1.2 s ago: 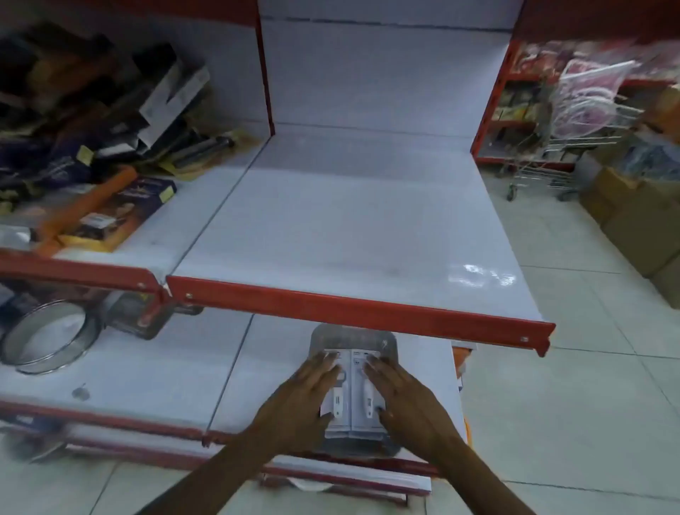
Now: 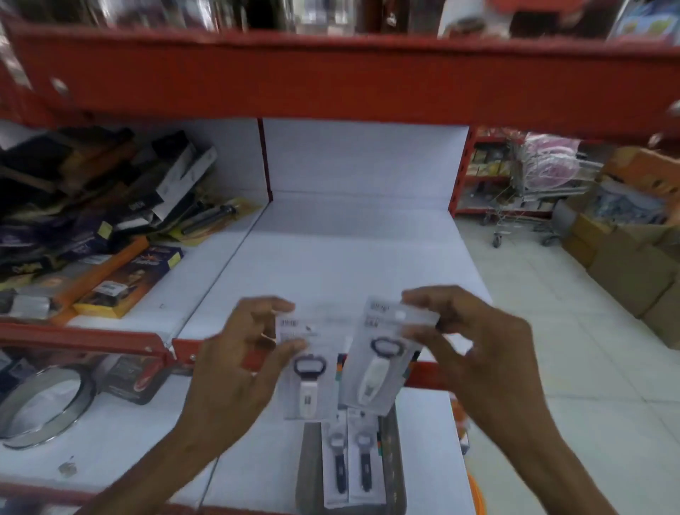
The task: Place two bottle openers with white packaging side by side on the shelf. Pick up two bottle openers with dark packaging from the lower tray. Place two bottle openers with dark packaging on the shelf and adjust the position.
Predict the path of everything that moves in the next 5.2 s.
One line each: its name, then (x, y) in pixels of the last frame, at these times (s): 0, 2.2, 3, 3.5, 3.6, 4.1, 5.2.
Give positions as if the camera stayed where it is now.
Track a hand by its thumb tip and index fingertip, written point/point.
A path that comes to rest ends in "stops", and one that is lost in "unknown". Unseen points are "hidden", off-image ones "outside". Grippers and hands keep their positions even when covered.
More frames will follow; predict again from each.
packaged white bottle opener: (309, 375) (308, 310) stops
packaged white bottle opener: (381, 359) (358, 316) (358, 316) (358, 316) (358, 316) hidden (359, 316)
packaged dark bottle opener: (338, 457) (339, 457) (388, 278) (398, 312) (399, 312) (407, 323) (406, 324)
packaged dark bottle opener: (365, 454) (366, 452) (462, 282) (453, 314) (454, 312) (466, 328) (462, 330)
left hand: (300, 339)/(290, 311) (342, 460)/(343, 393) (389, 252)/(365, 211) (406, 308)/(398, 263) (406, 327)/(406, 278) (409, 355)/(412, 298) (366, 336)/(368, 290)
right hand: (409, 329)/(402, 302) (370, 442)/(362, 409) (474, 236)/(477, 214) (443, 291)/(451, 268) (434, 317)/(438, 286) (445, 340)/(443, 305) (439, 343)/(415, 312)

